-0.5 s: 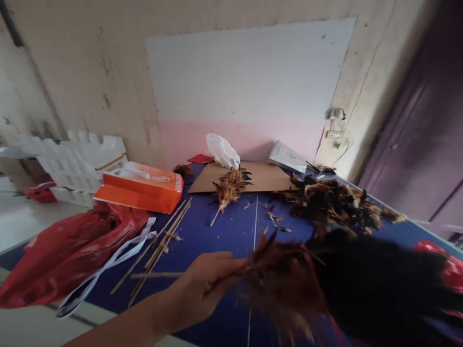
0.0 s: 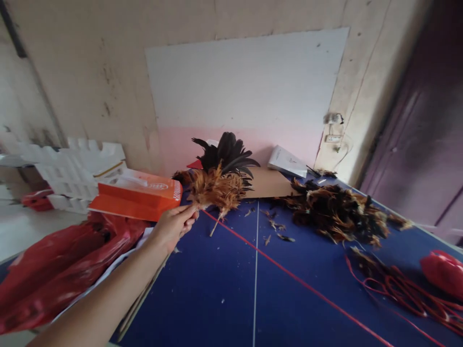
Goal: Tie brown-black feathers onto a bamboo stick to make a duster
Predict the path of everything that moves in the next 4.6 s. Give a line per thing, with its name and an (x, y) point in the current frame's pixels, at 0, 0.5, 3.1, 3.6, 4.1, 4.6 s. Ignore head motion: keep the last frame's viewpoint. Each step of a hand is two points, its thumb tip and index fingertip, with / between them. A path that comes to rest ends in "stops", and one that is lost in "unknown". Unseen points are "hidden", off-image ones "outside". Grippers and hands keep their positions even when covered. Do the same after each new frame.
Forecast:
feather duster on bamboo stick: (217, 188) (262, 212) (257, 204) (259, 210) (257, 212) (252, 217)
red plastic string: hidden (295, 285) (293, 282) (255, 232) (254, 232) (284, 266)
left hand: (200, 207)/(198, 214) (248, 234)/(245, 248) (246, 227)/(251, 231) (248, 237)/(250, 236) (244, 242)/(245, 240) (243, 243)/(243, 240)

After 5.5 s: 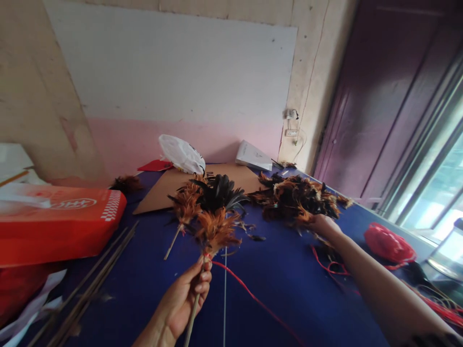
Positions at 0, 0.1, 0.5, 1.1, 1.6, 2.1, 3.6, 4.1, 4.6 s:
feather duster on bamboo stick: (215, 227) (216, 227) (214, 227) (213, 222) (213, 223) (214, 221) (249, 333) (167, 231) (186, 217)
red plastic string: (253, 294) (253, 294) (253, 294) (253, 294) (253, 294) (253, 294) (281, 330) (272, 318) (265, 308)
brown feather tuft: (304, 217) (296, 215) (255, 218) (215, 233) (216, 233) (215, 231) hidden hidden hidden
left hand: (204, 263)/(205, 259) (204, 262)/(205, 259) (204, 261)/(207, 259) (208, 263)/(210, 258) (213, 263)/(216, 258) (209, 261)/(216, 258) outside/(210, 340) (104, 311)/(120, 300) (168, 264)/(170, 263)
right hand: (304, 223)/(309, 227) (299, 221)/(303, 226) (257, 230)/(258, 233) (214, 252)/(218, 252) (216, 257)/(215, 254) (211, 257)/(214, 253) (189, 292)/(192, 291) unknown

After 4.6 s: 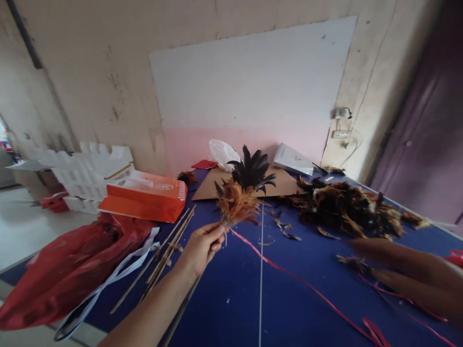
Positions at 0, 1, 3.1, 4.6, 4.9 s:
feather duster on bamboo stick: (238, 200) (261, 220) (251, 208) (256, 217) (256, 219)
red plastic string: (297, 280) (276, 314) (309, 274) (299, 288) (299, 288)
small brown-black feather tuft: (354, 263) (354, 263) (354, 263) (259, 219) (258, 223)
left hand: (227, 228)/(227, 230) (248, 250)/(248, 244) (242, 238)/(243, 239) (249, 245)/(250, 248) (248, 245)/(248, 248)
right hand: (345, 266)/(331, 245) (254, 257)/(251, 268) (380, 303)/(392, 320) (256, 245)/(251, 248) (254, 242)/(252, 240)

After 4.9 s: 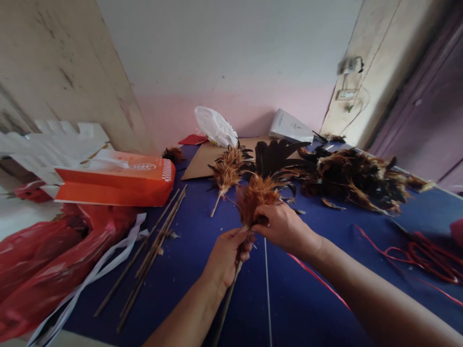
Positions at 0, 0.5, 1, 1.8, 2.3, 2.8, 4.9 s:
feather duster on bamboo stick: (259, 198) (249, 195) (257, 195) (274, 203) (296, 267) (281, 216) (238, 186)
red plastic string: (318, 280) hidden hidden hidden (380, 298) hidden (274, 263)
left hand: (251, 230)/(251, 232) (246, 225)/(245, 229) (253, 228)/(253, 235) (248, 231)/(257, 234) (241, 262)/(256, 253) (225, 266)/(236, 266) (238, 219)/(242, 216)
right hand: (257, 225)/(255, 223) (261, 231)/(259, 227) (252, 227)/(254, 230) (258, 228)/(266, 236) (271, 231)/(270, 236) unknown

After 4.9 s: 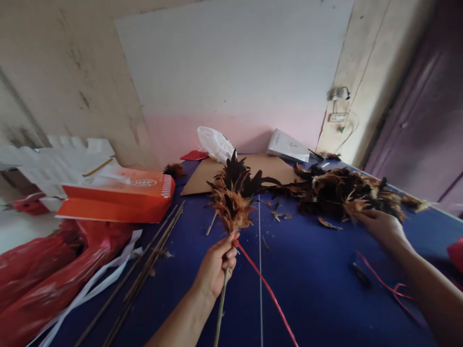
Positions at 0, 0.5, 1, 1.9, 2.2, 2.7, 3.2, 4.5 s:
feather duster on bamboo stick: (234, 204) (234, 204) (240, 207) (248, 211) (248, 211) (240, 207) (286, 213) (215, 203)
red plastic string: (268, 287) (268, 287) (268, 287) hidden hidden (280, 321) outside (258, 255)
light brown feather tuft: (356, 207) (249, 234) (253, 227) (257, 228) (255, 227) hidden hidden hidden
left hand: (233, 238)/(237, 235) (236, 239)/(236, 242) (240, 240)/(241, 242) (247, 244)/(249, 250) (245, 245)/(247, 247) (239, 236)/(239, 247) (245, 247)/(253, 226) (196, 242)/(197, 253)
right hand: (352, 213)/(352, 218) (253, 240)/(251, 238) (250, 236)/(248, 235) (250, 238)/(250, 240) (248, 236)/(245, 238) (245, 247)/(241, 255) (256, 252)/(245, 256) (301, 276)/(311, 286)

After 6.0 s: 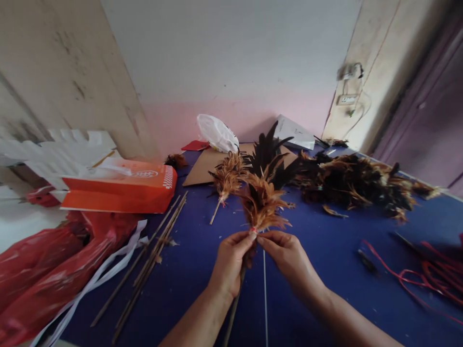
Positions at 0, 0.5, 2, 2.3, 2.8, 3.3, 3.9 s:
feather duster on bamboo stick: (262, 200) (263, 206) (259, 201) (259, 204) (248, 200) (240, 198) (232, 195)
red plastic string: (255, 232) (324, 328) (327, 317) (338, 317) (333, 269) (283, 241) (283, 241)
dark feather clump: hidden hidden hidden hidden hidden (317, 185) (282, 199)
left hand: (257, 235)/(257, 237) (259, 237)/(260, 243) (251, 237)/(255, 237) (251, 237)/(254, 239) (243, 234)/(246, 232) (237, 233)/(239, 229) (232, 229)/(233, 225)
right hand: (259, 237)/(254, 241) (260, 243)/(258, 249) (263, 240)/(264, 245) (266, 238)/(268, 242) (279, 235)/(280, 242) (328, 196)/(323, 182) (301, 203)/(294, 202)

